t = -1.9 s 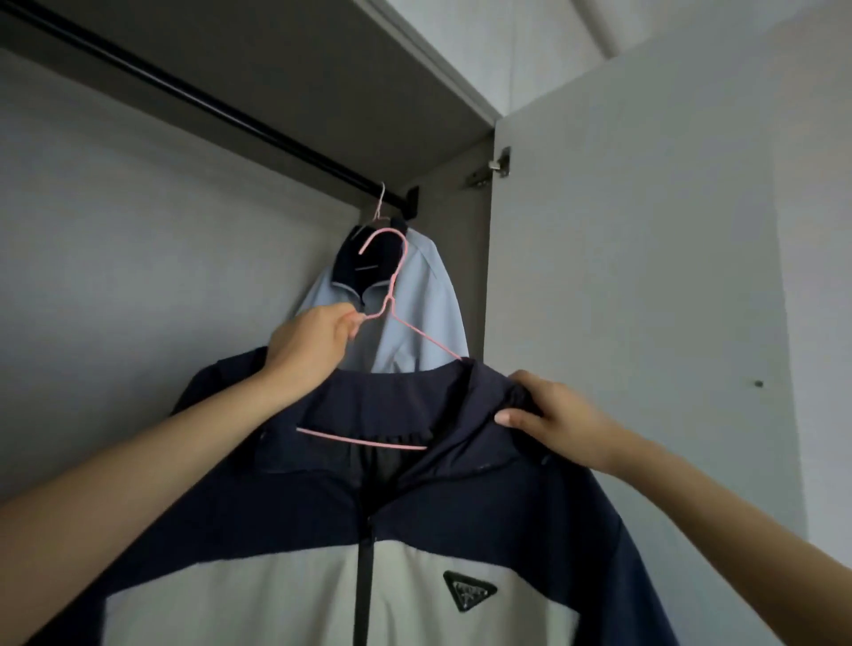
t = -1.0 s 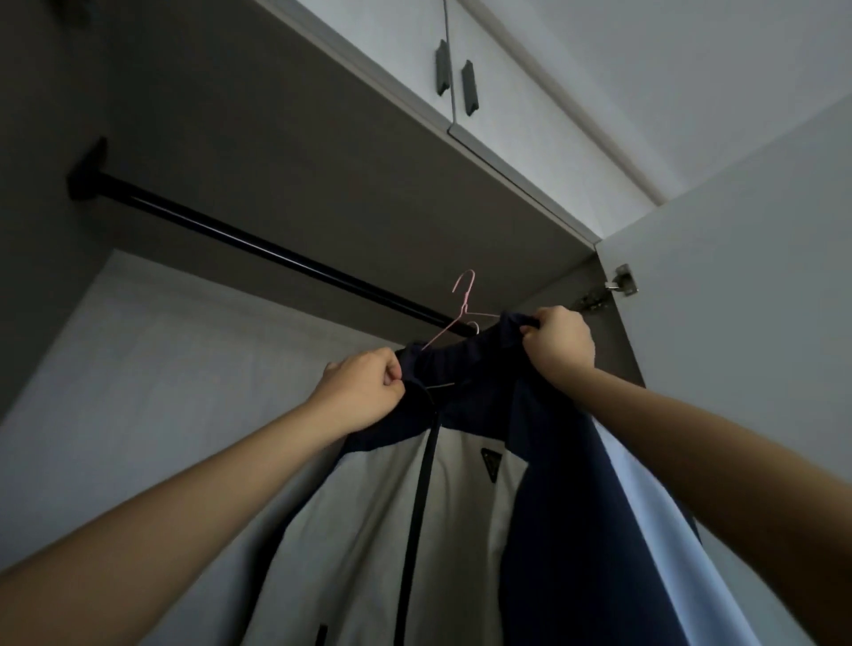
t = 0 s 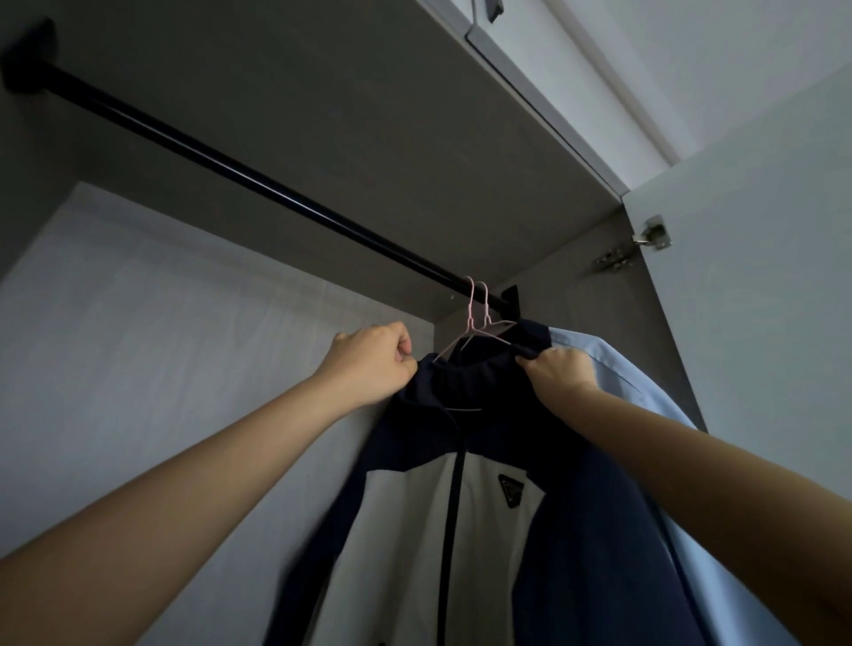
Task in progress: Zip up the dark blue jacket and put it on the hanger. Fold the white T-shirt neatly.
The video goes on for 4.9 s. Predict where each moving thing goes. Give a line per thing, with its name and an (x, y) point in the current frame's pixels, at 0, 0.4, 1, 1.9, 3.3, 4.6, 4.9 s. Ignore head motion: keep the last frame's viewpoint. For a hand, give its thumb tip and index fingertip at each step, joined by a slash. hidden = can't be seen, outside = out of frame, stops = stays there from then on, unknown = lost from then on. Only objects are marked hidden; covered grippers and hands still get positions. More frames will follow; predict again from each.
navy and cream zip jacket: (473, 513) (496, 537) outside outside hidden hidden hidden
pink wire hanger: (470, 334) (494, 346) hidden hidden hidden hidden hidden
left hand: (412, 354)/(411, 351) (408, 398)/(407, 395) outside unknown
right hand: (539, 363)/(521, 352) (568, 393)/(553, 363) unknown

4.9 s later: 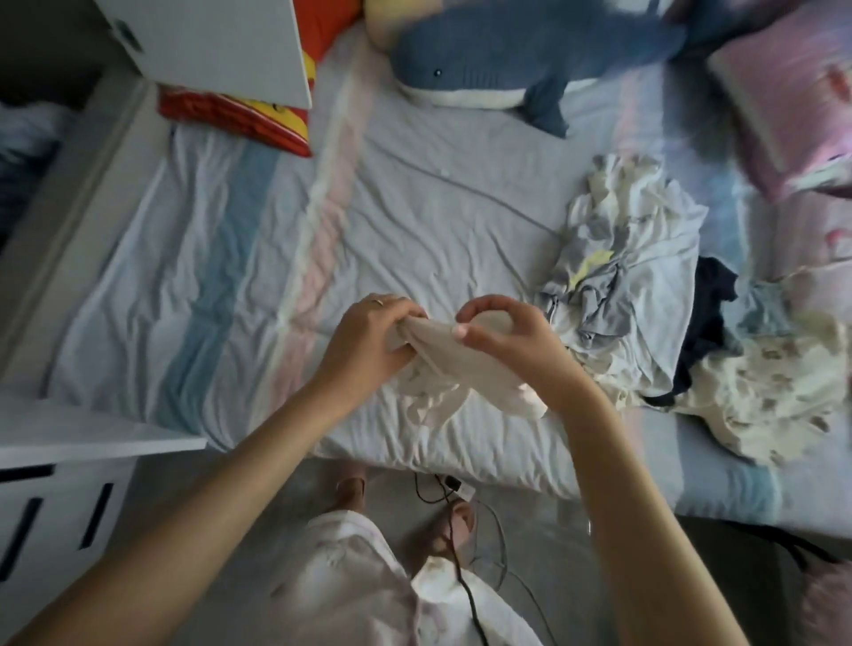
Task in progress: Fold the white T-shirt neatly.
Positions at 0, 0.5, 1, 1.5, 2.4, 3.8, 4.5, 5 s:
white T-shirt with R logo: (459, 366) (364, 300) (392, 275) (422, 348) (408, 266) (417, 324) (456, 155) (419, 294)
left hand: (417, 341)/(418, 322) (320, 241)/(295, 216) (246, 224)/(266, 218) (353, 215)/(354, 224) (371, 355)/(375, 322) (334, 278)/(334, 275) (347, 163)/(350, 158) (299, 378)/(309, 375)
right hand: (447, 328)/(461, 317) (499, 238)/(513, 242) (543, 255)/(522, 240) (549, 286)/(564, 326) (431, 358)/(433, 330) (522, 309)/(515, 309) (560, 209)/(567, 197) (505, 398)/(492, 396)

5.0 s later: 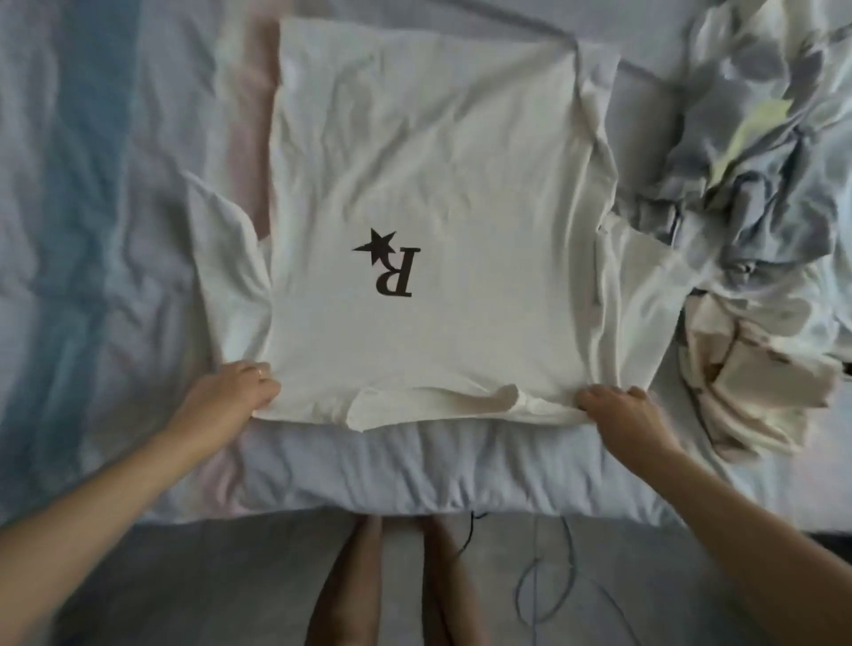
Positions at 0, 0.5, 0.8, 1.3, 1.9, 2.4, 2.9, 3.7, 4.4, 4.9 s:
white T-shirt with R logo: (439, 240) (431, 288) (436, 276) (439, 276) (436, 276) (440, 234) (440, 229) (438, 247) (440, 240) (432, 222)
left hand: (239, 419)/(252, 417) (295, 449)/(302, 438) (333, 476)/(326, 481) (334, 125)/(327, 62) (305, 200)/(319, 194) (315, 115)/(306, 92) (296, 56)/(287, 45) (401, 138)/(394, 79) (405, 138)/(397, 82) (294, 63)/(275, 59)
right hand: (610, 412)/(581, 406) (547, 452)/(546, 435) (519, 461)/(519, 454) (522, 120)/(539, 63) (554, 193)/(544, 176) (606, 97)/(592, 78) (618, 80)/(616, 75) (566, 99)/(585, 70) (548, 92)/(583, 62) (418, 126)/(436, 92)

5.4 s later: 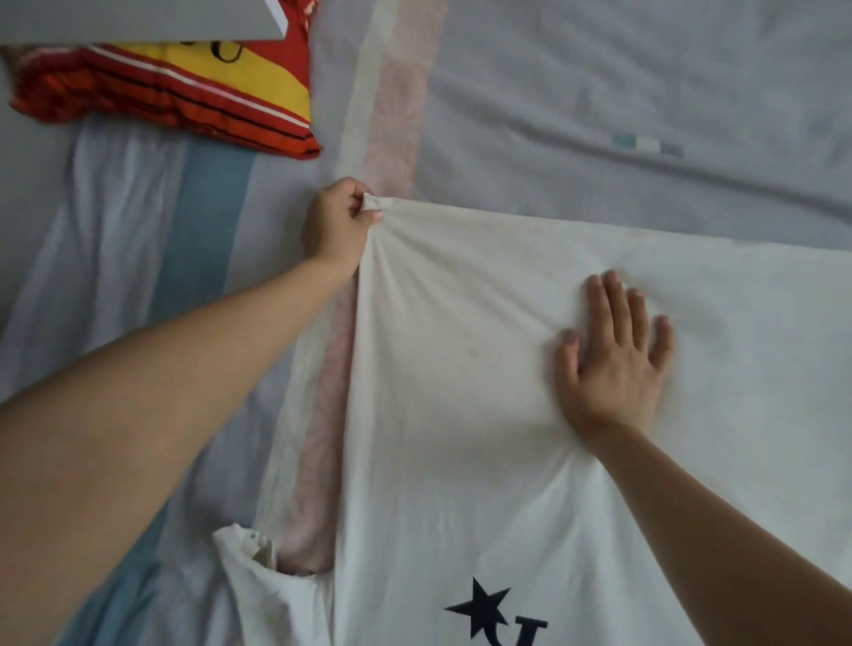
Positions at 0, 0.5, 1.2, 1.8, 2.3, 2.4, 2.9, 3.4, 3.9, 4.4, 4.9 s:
white T-shirt with R logo: (572, 480) (577, 487) (570, 543) (580, 549) (607, 637) (603, 630) outside (587, 630) outside outside (588, 635)
left hand: (379, 217)/(373, 205) (426, 335)/(419, 269) (486, 508)/(493, 443) outside outside outside outside outside outside outside outside
right hand: (572, 335)/(601, 282) (571, 335)/(598, 282) (801, 574)/(815, 503) outside outside outside outside outside outside outside/(767, 637) outside

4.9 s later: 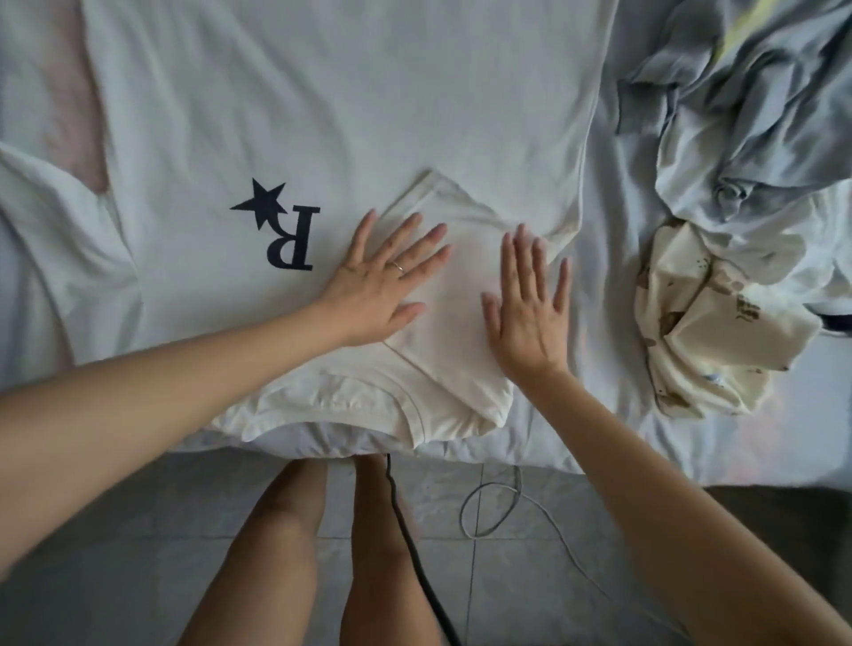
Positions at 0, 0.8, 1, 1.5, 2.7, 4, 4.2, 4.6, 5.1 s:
white T-shirt with R logo: (346, 187) (361, 185) (364, 181) (342, 164) (188, 106) (317, 157) (337, 165) (345, 184) (356, 218)
left hand: (425, 303)/(444, 241) (399, 308)/(428, 254) (381, 317)/(423, 275) (142, 294)/(96, 232) (99, 276)/(84, 224) (101, 270)/(134, 260) (135, 227)/(168, 198) (225, 181)/(224, 157) (264, 156)/(257, 158)
right hand: (487, 290)/(513, 239) (479, 407)/(507, 369) (490, 419)/(546, 402) (387, 392)/(393, 395) (177, 201)/(138, 233) (231, 262)/(227, 266) (273, 329)/(276, 323) (285, 279)/(294, 292) (363, 256)/(363, 259)

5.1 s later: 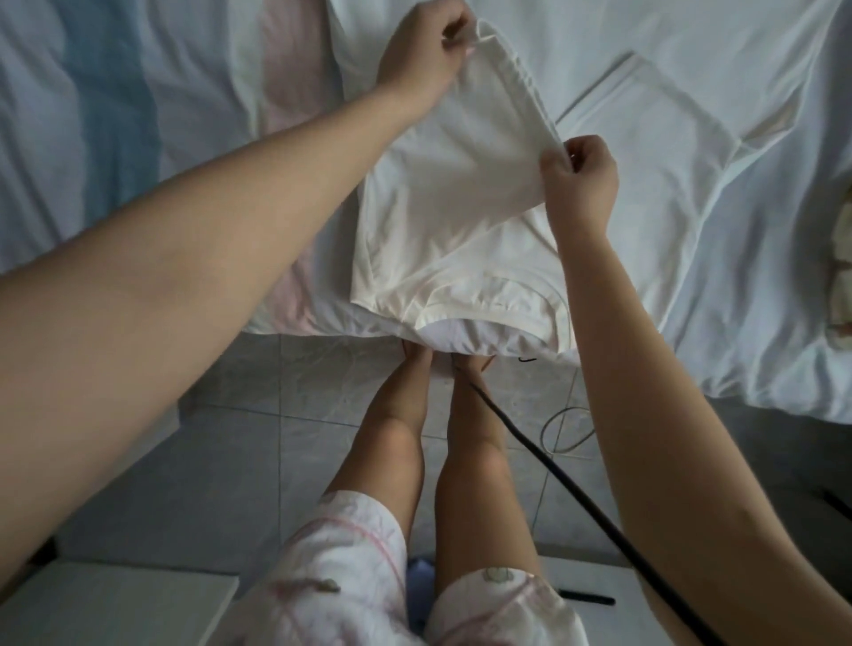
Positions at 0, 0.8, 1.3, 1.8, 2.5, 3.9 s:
white T-shirt with R logo: (559, 113) (558, 93) (545, 94) (549, 86) (569, 66) (557, 50)
left hand: (470, 46)/(470, 47) (433, 175)/(420, 80) (426, 200)/(440, 127) (382, 327)/(393, 242) (360, 291)/(377, 311) outside
right hand: (553, 157)/(562, 158) (481, 127)/(506, 55) (459, 208)/(455, 148) (581, 361)/(605, 295) (700, 317)/(679, 340) outside

